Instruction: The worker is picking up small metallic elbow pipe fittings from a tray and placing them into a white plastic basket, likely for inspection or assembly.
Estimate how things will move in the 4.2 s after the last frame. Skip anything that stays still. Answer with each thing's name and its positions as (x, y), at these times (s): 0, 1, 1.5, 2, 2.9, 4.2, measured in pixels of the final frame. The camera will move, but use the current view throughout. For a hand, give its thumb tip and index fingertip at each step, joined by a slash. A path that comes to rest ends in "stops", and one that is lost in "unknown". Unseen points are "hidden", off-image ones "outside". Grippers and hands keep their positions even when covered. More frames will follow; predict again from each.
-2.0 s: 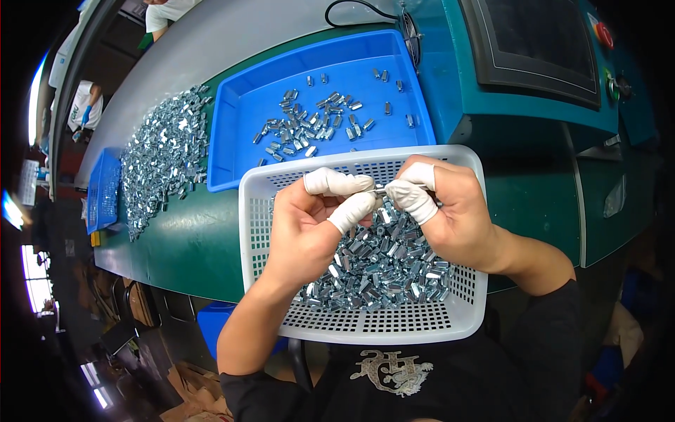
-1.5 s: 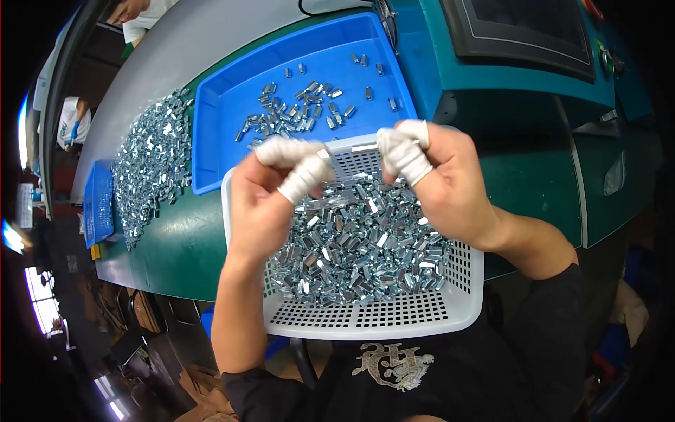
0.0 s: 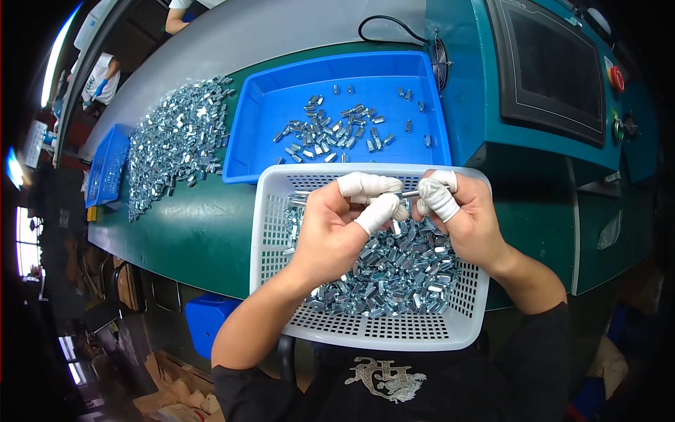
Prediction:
steel gauge pin: (413, 194) (426, 170) (413, 180) (409, 183) (414, 196) (407, 185)
small silver hex fitting: (399, 195) (373, 173) hidden hidden hidden hidden
small silver hex fitting: hidden hidden hidden (398, 234) (401, 197) hidden
left hand: (389, 205)/(396, 186) (368, 178)/(373, 169) (393, 215)/(391, 205) (389, 238)/(387, 228) (397, 201)/(401, 190) (339, 223)/(343, 206)
right hand: (423, 188)/(419, 208) (442, 168)/(430, 186) (431, 172)/(425, 202) (430, 172)/(422, 204) (423, 194)/(426, 208) (423, 175)/(416, 206)

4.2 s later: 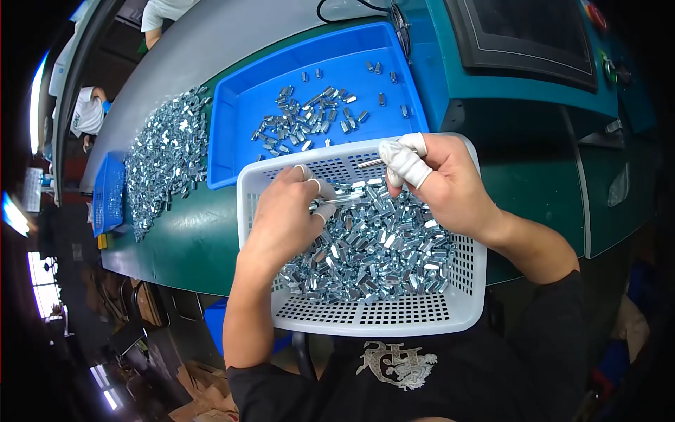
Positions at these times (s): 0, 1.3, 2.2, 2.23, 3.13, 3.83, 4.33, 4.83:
steel gauge pin: (374, 162) (380, 164) (403, 156) (404, 156) (398, 151) (391, 172) (376, 175) (374, 175)
left hand: (325, 211)/(326, 193) (361, 203)/(355, 190) (388, 191)/(391, 175) (384, 192)/(386, 174) (300, 139)/(283, 125) (369, 237)/(367, 226) (347, 234)/(345, 221) (351, 196)/(352, 177)
right hand: (389, 148)/(389, 183) (394, 149)/(398, 183) (416, 137)/(418, 162) (415, 140)/(415, 162) (416, 133)/(421, 168) (403, 155)/(415, 189) (392, 160)/(398, 194) (387, 162)/(392, 192)

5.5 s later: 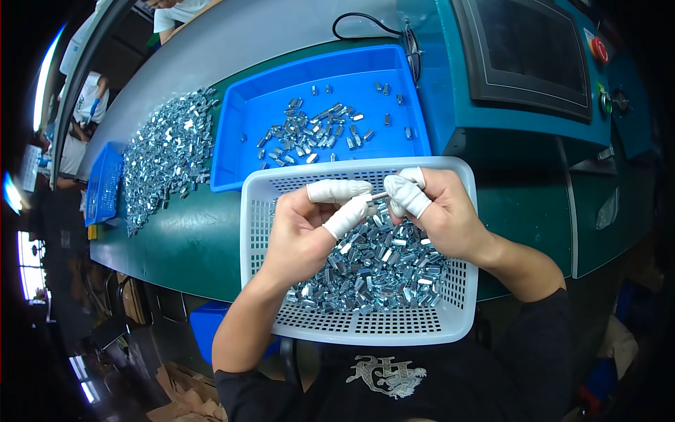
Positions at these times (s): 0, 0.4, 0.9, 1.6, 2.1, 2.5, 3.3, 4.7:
steel gauge pin: (382, 195) (383, 197) (385, 193) (385, 176) (380, 184) (380, 187) (379, 197) (381, 186)
left hand: (359, 208)/(364, 189) (363, 209)/(371, 191) (364, 203)/(369, 184) (338, 214)/(342, 204) (330, 224)/(334, 218) (327, 227)/(330, 215) (364, 211)/(364, 193) (327, 174)/(321, 166)
right hand: (391, 189)/(388, 210) (395, 196)/(392, 211) (398, 186)/(393, 205) (402, 166)/(402, 199) (396, 172)/(396, 204) (395, 176)/(395, 207) (390, 188)/(394, 214) (398, 176)/(395, 202)

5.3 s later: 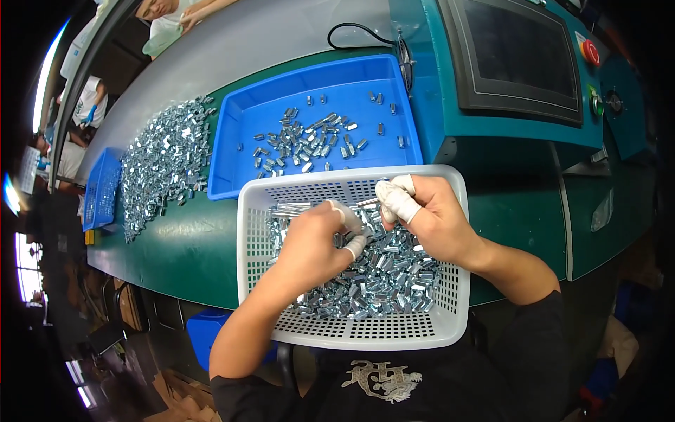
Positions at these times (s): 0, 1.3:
steel gauge pin: (370, 202) (362, 218)
left hand: (358, 242)/(355, 233) (346, 234)/(346, 221)
right hand: (384, 188)/(384, 217) (376, 210)/(380, 216)

